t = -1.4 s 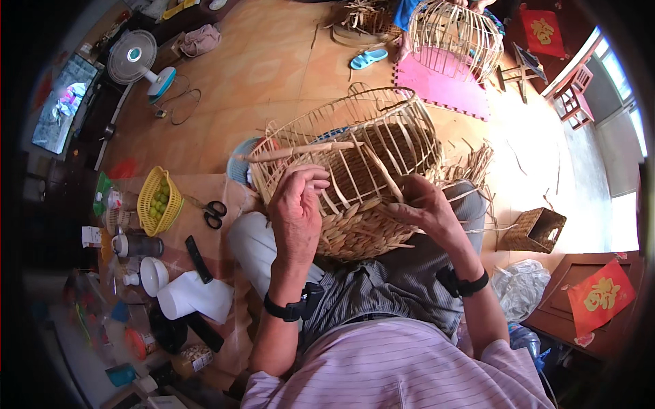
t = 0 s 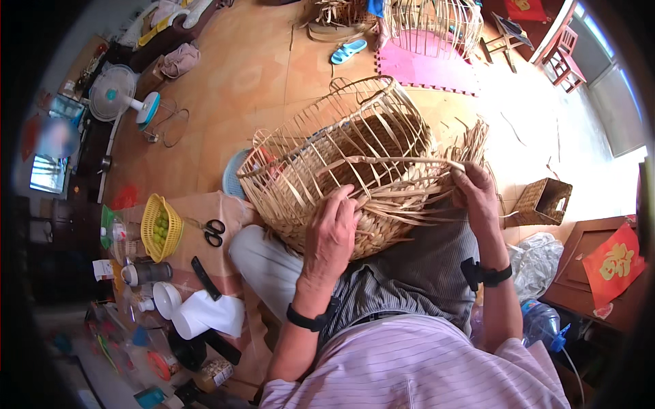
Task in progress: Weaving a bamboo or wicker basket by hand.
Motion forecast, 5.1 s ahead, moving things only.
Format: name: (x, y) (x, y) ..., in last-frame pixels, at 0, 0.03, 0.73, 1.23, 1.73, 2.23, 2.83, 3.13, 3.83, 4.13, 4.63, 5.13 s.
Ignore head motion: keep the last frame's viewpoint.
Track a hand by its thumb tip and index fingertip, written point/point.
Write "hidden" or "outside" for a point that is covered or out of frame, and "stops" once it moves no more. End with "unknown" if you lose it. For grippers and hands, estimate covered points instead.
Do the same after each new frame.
large half-woven wicker basket: (336, 169) (335, 167) (349, 165) (346, 166) (346, 164) (345, 166) (344, 166) (345, 164) (348, 165) (340, 166) stops
dried weaving strand: (401, 160) (401, 160) (405, 167) (406, 168) (402, 166) (402, 164) (401, 159) (404, 162) (404, 167) (393, 167) (430, 188) (371, 185)
left hand: (355, 215)/(353, 206) (355, 216)/(353, 207) (354, 214)/(350, 206) (343, 214)/(344, 197) (342, 217)/(348, 202) (353, 214)/(350, 204) (353, 213)/(351, 201) (354, 209)/(350, 200) (354, 211)/(353, 201) (355, 208)/(357, 191) (355, 206)/(355, 183) (347, 196)/(358, 178)
right hand: (464, 166)/(458, 165) (461, 168)/(456, 166) (454, 175)/(452, 177) (454, 175)/(452, 175) (451, 172)/(447, 171) (450, 171)/(447, 172) (447, 164)/(439, 175) (448, 169)/(440, 177) (441, 170)/(432, 175) (422, 168)/(436, 158) (507, 157)/(496, 165) (394, 193)/(386, 174)

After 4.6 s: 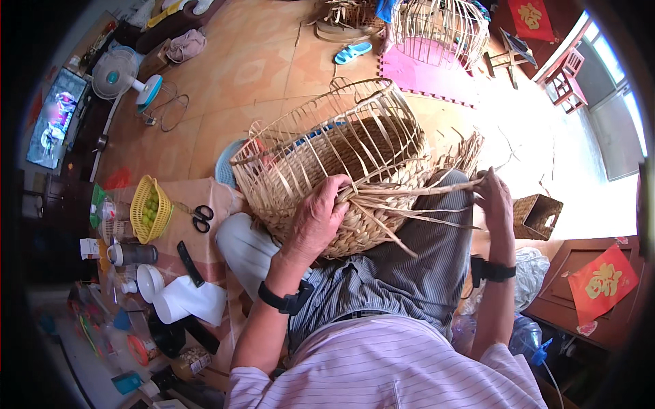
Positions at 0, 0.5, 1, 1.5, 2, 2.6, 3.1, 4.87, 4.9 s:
large half-woven wicker basket: (332, 166) (331, 165) (330, 166) (328, 164) (328, 165) (328, 164) (327, 167) (319, 171) (319, 172)
dried weaving strand: (420, 191) (361, 182) (382, 191) (404, 189) (399, 189) (405, 187) (428, 183) (322, 144) (322, 145)
left hand: (344, 202)/(346, 178) (337, 191)/(349, 175) (346, 191)/(357, 176) (352, 192)/(356, 177) (353, 192)/(354, 182) (343, 197)/(357, 188) (364, 204)/(365, 184) (367, 179)/(360, 177) (368, 179)/(361, 177)
right hand: (498, 168)/(487, 175) (383, 192)/(376, 173) (382, 203)/(389, 189) (378, 219)/(382, 210) (368, 226)/(376, 220) (377, 205)/(372, 204) (373, 193)/(368, 205) (355, 153)/(354, 148) (356, 154)/(355, 148)

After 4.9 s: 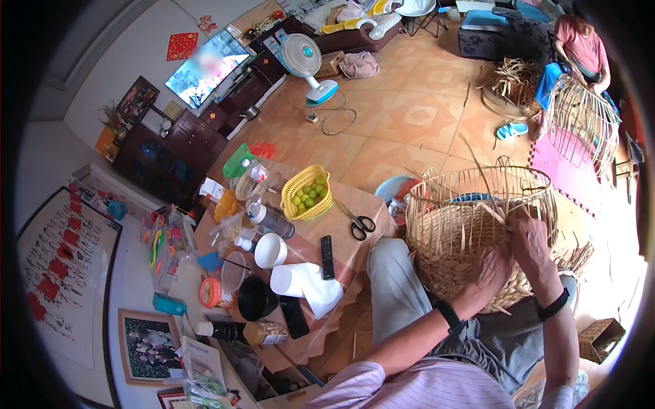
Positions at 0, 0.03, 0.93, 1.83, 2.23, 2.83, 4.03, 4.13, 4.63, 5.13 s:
large half-woven wicker basket: (479, 233) (479, 234) (481, 233) (487, 230) (493, 230) (487, 232) (488, 231) (489, 230) (492, 231) (484, 234)
dried weaving strand: (491, 213) (491, 213) (499, 218) (508, 226) (511, 228) (534, 268) (537, 266) (536, 267) hidden hidden
left hand: (509, 254)/(504, 250) (510, 254)/(506, 250) (513, 256)/(505, 259) (489, 256)/(499, 247) (485, 271)/(488, 262) (483, 267)/(485, 262) (487, 259)/(487, 255) (491, 259)/(488, 257) (493, 267)/(482, 261) (494, 267)/(485, 261)
right hand: (511, 230)/(512, 225) (512, 231)/(512, 226) (524, 248)/(529, 239) (529, 256)/(523, 264) (528, 254)/(524, 269) (566, 271)/(558, 271) (493, 282)/(493, 272) (491, 289)/(493, 277) (517, 280)/(518, 262) (525, 275)/(528, 265)

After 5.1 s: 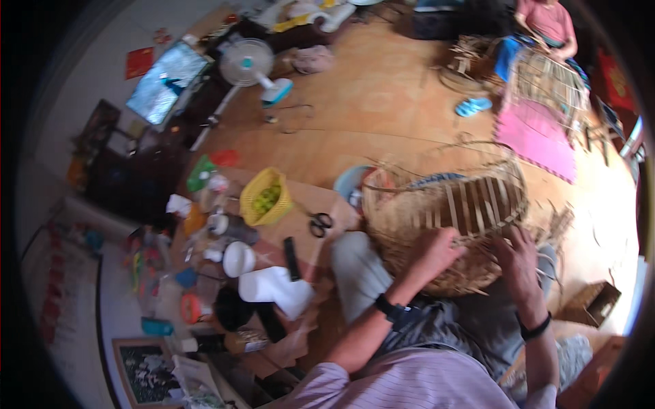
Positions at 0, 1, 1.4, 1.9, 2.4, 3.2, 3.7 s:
large half-woven wicker basket: (446, 217) (442, 218) (444, 216) (443, 215) (445, 225) (452, 212) (475, 211)
left hand: (462, 248)/(452, 243) (466, 240)/(456, 233) (465, 241)/(457, 236) (450, 242)/(443, 237) (430, 246)/(424, 239) (436, 246)/(449, 234) (432, 243)/(442, 227)
right hand: (496, 254)/(498, 243) (502, 213)/(505, 208) (508, 213)/(507, 201) (499, 222)/(505, 214) (483, 235)/(485, 229) (466, 281)/(467, 270) (448, 262)/(454, 248)

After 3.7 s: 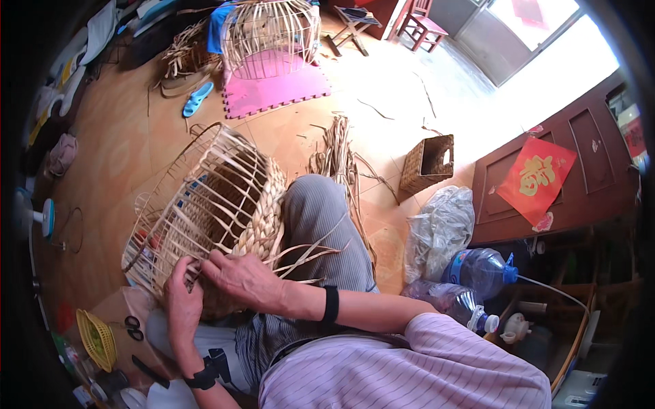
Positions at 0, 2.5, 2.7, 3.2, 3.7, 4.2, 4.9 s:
small rectangular woven box: (428, 164) (424, 164) (423, 169) (370, 192) (350, 190) (293, 104) (289, 104)
left hand: (195, 279)/(191, 258) (199, 289)/(201, 271) (200, 291)/(202, 273) (201, 290)/(203, 273) (202, 294)/(205, 278) (203, 306)/(202, 297) (198, 310)/(197, 303)
right hand: (222, 282)/(214, 267) (438, 168)/(438, 173) (439, 180)/(436, 182) (404, 223)/(395, 219) (380, 224)/(371, 223) (323, 125)/(313, 133) (352, 228)/(357, 229)

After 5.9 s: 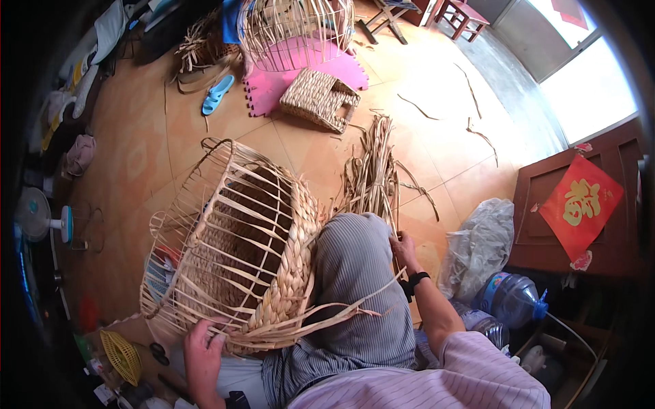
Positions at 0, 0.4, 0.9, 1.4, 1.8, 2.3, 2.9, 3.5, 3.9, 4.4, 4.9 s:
large half-woven wicker basket: (233, 247) (229, 255) (234, 252) (239, 247) (236, 253) (216, 280) (202, 297) (201, 299) (205, 307) (201, 302) (202, 298)
dried weaving strand: (395, 217) (395, 224) (395, 225) (396, 209) (394, 214) (392, 224) (280, 318) (265, 317) (336, 326) (337, 325) (340, 319)
left hand: (223, 339)/(222, 324) (222, 333)/(220, 318) (216, 333)/(214, 318) (214, 347)/(210, 330) (221, 340)/(220, 328) (226, 328)/(225, 311) (239, 317)/(231, 308) (236, 313)/(228, 307) (225, 318)/(212, 304) (230, 320)/(215, 308) (226, 325)/(217, 319)
right hand: (389, 236)/(394, 234) (399, 235)/(396, 242) (393, 247)/(395, 246) (390, 221)/(399, 213) (391, 228)/(392, 228) (408, 250)/(399, 228) (302, 319)/(291, 311) (252, 311)/(249, 302) (253, 305)/(254, 298) (227, 323)/(234, 308) (243, 324)/(245, 316)

